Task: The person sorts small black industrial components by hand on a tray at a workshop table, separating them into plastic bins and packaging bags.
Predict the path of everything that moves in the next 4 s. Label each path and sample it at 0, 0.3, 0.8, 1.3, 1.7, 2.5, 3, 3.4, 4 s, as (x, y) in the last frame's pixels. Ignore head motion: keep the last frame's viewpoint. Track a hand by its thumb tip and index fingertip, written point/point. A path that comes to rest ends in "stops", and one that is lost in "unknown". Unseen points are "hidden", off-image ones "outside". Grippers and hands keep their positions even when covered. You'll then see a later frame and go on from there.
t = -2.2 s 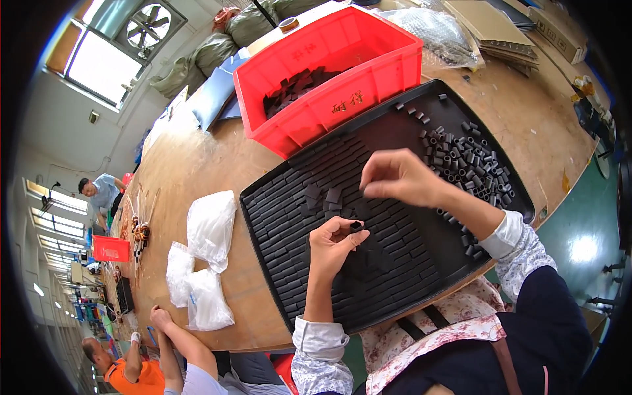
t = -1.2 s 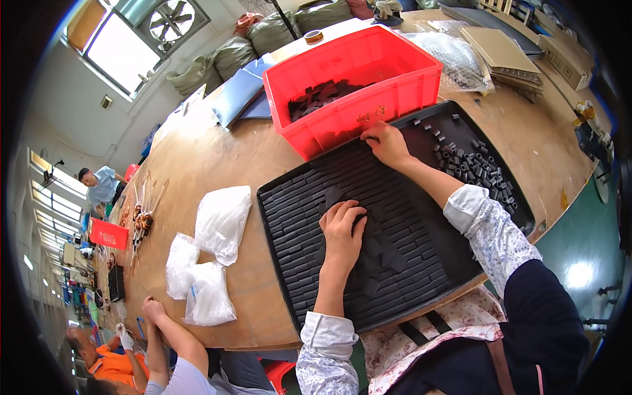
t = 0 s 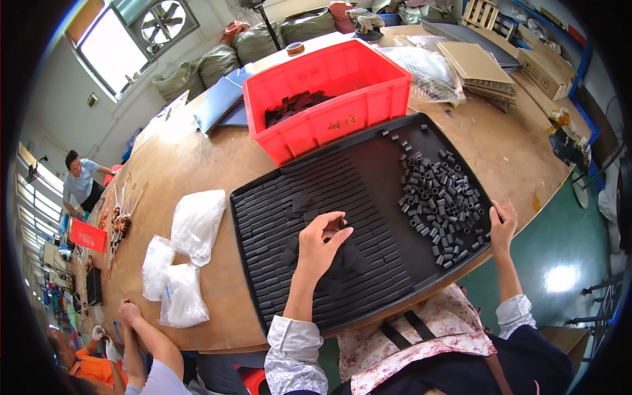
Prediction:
flat black sleeve: (342, 222) (347, 228) (380, 269) (378, 265) (361, 267) (371, 286) (365, 281) (368, 280) (374, 281)
left hand: (348, 229)/(343, 214) (351, 234)/(347, 220) (385, 274)/(384, 265) (381, 273)/(381, 261) (368, 273)/(362, 262) (373, 293)/(370, 280) (371, 286)/(366, 275) (372, 285)/(367, 274) (377, 285)/(374, 276)
right hand: (492, 209)/(493, 200) (483, 221)/(486, 211) (487, 219)/(488, 215) (484, 217)/(489, 206) (394, 280)/(385, 267) (426, 243)/(430, 234) (395, 232)/(397, 223) (403, 213)/(404, 204) (382, 275)/(386, 270)

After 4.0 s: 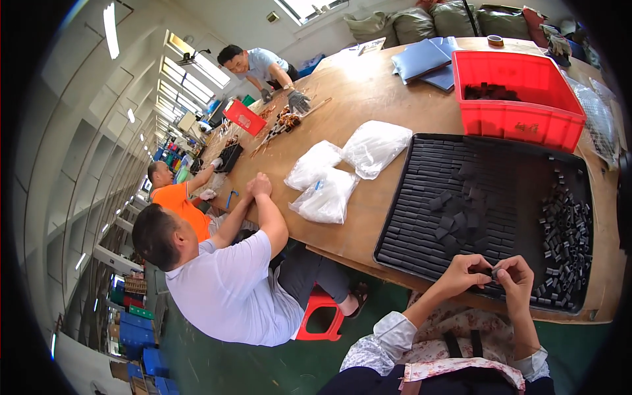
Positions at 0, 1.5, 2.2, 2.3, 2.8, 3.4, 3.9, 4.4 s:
flat black sleeve: (488, 274) (501, 297) hidden hidden hidden hidden hidden hidden
flat black sleeve: hidden (491, 263) (493, 276) (496, 276) (496, 277) (494, 277) hidden hidden
left hand: (488, 278)/(490, 270) (493, 267)/(492, 263) (493, 284)/(497, 267) (496, 286)/(500, 270) (495, 284)/(495, 271) (493, 285)/(495, 275) (477, 253)/(478, 239) (472, 251)/(471, 245)
right hand: (499, 270)/(504, 268) (509, 297)/(510, 292) (523, 295)/(524, 285) (515, 288)/(514, 271) (512, 274)/(518, 265) (503, 281)/(506, 277) (508, 287)/(510, 284) (497, 301)/(493, 295)

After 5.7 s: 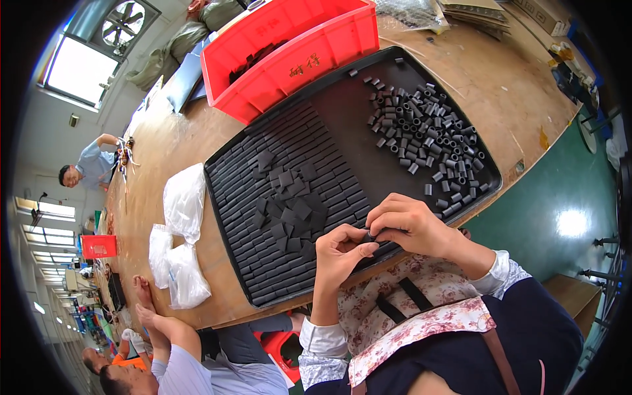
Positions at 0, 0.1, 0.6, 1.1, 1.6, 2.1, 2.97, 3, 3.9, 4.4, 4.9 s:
flat black sleeve: (367, 239) (368, 239) (390, 225) hidden hidden hidden hidden hidden hidden hidden hidden
flat black sleeve: hidden hidden (299, 254) (352, 237) (365, 239) (368, 239) hidden hidden hidden hidden hidden
small dark gray tube: (429, 190) (429, 190) (429, 190) (405, 209) (378, 231) hidden hidden hidden hidden hidden hidden
flat black sleeve: hidden hidden hidden hidden hidden hidden (310, 223) (311, 223) (341, 218) (349, 223) (354, 227)
left hand: (375, 244)/(368, 235) (375, 245)/(368, 235) (311, 248)/(299, 239) (355, 238)/(348, 235) (370, 244)/(366, 233) (370, 243)/(367, 232) (324, 223)/(311, 212) (324, 223)/(312, 213) (342, 218)/(338, 213) (351, 224)/(348, 220) (361, 230)/(353, 227)
right hand: (382, 236)/(378, 231) (382, 237)/(378, 233) (395, 220)/(394, 217) (418, 201)/(410, 197) (376, 229)/(376, 224) (377, 237)/(371, 232) (412, 204)/(397, 199) (411, 208)/(394, 205) (406, 199)/(405, 193) (405, 197)/(405, 192) (390, 217)/(389, 209)

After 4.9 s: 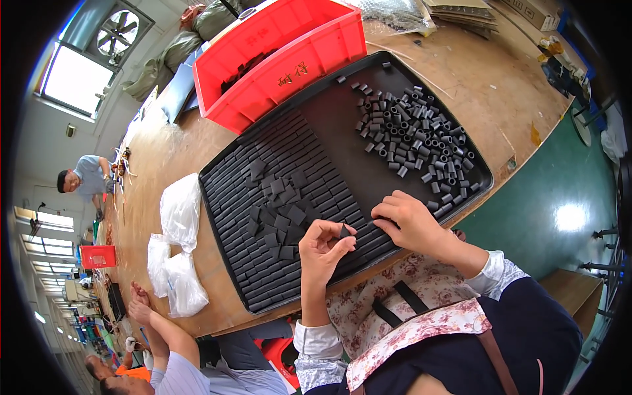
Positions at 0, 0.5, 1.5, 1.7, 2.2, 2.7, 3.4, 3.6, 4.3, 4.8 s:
flat black sleeve: (345, 232) (351, 238) (373, 205) hidden hidden hidden hidden hidden hidden hidden
flat black sleeve: hidden hidden hidden (288, 223) (314, 237) (348, 233) (364, 201) (367, 208) hidden hidden
small dark gray tube: hidden hidden (389, 167) (389, 167) (385, 174) (377, 194) hidden hidden hidden hidden
flat black sleeve: hidden hidden hidden hidden hidden hidden hidden (327, 225) (321, 229) (340, 228)
left hand: (351, 235)/(343, 232) (359, 243)/(353, 236) (306, 223)/(293, 210) (303, 219)/(287, 209) (331, 229)/(323, 232) (356, 237)/(350, 228) (337, 231)/(321, 214) (340, 226)/(328, 215) (334, 230)/(329, 238) (346, 233)/(337, 219)
right hand: (381, 222)/(379, 214) (401, 178)/(392, 172) (381, 201)/(381, 199) (375, 213)/(374, 208) (402, 184)/(388, 172) (385, 199)/(379, 187) (373, 201)/(373, 193) (374, 202)/(371, 197) (382, 175)/(376, 164) (345, 222)/(343, 215)

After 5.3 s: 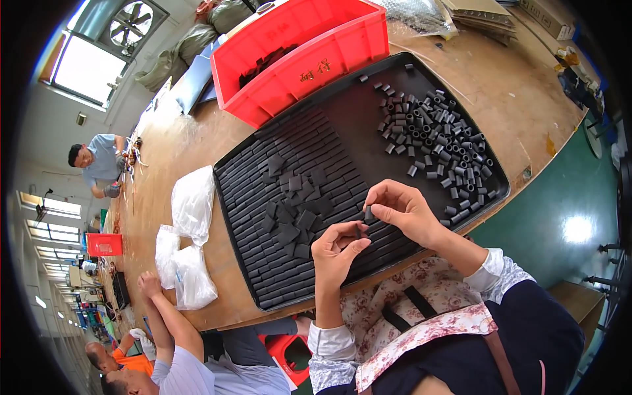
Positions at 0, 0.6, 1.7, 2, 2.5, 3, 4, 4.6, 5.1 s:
flat black sleeve: hidden hidden (362, 226) (372, 235) (368, 228) (367, 234) hidden hidden hidden
small dark gray tube: hidden hidden hidden (380, 204) (374, 216) hidden hidden hidden hidden
left hand: (363, 236)/(355, 224) (367, 239)/(364, 229) (372, 233)/(362, 235) (373, 243)/(369, 231) (370, 236)/(368, 220) (368, 237)/(367, 226) (348, 224)/(344, 222) (369, 170)/(356, 171) (382, 189)/(375, 183)
right hand: (374, 209)/(370, 205) (374, 235)/(369, 229) (415, 172)/(401, 162) (389, 206)/(384, 198) (377, 216)/(375, 209) (375, 231)/(373, 227) (414, 210)/(407, 199) (439, 212)/(422, 206) (374, 162)/(373, 162)

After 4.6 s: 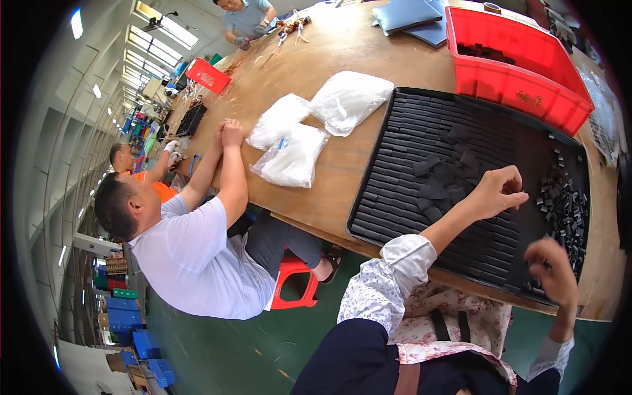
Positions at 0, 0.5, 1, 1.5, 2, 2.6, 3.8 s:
left hand: (522, 200)/(513, 193) (516, 222)/(515, 213) (521, 215)/(522, 211) (520, 216)/(518, 216) (510, 188)/(510, 183) (509, 208)/(511, 195) (506, 222)/(512, 212)
right hand: (533, 273)/(532, 258) (527, 199)/(525, 198) (533, 211)/(536, 208) (523, 222)/(529, 215) (525, 217)/(528, 216) (560, 220)/(564, 202) (575, 262)/(577, 253)

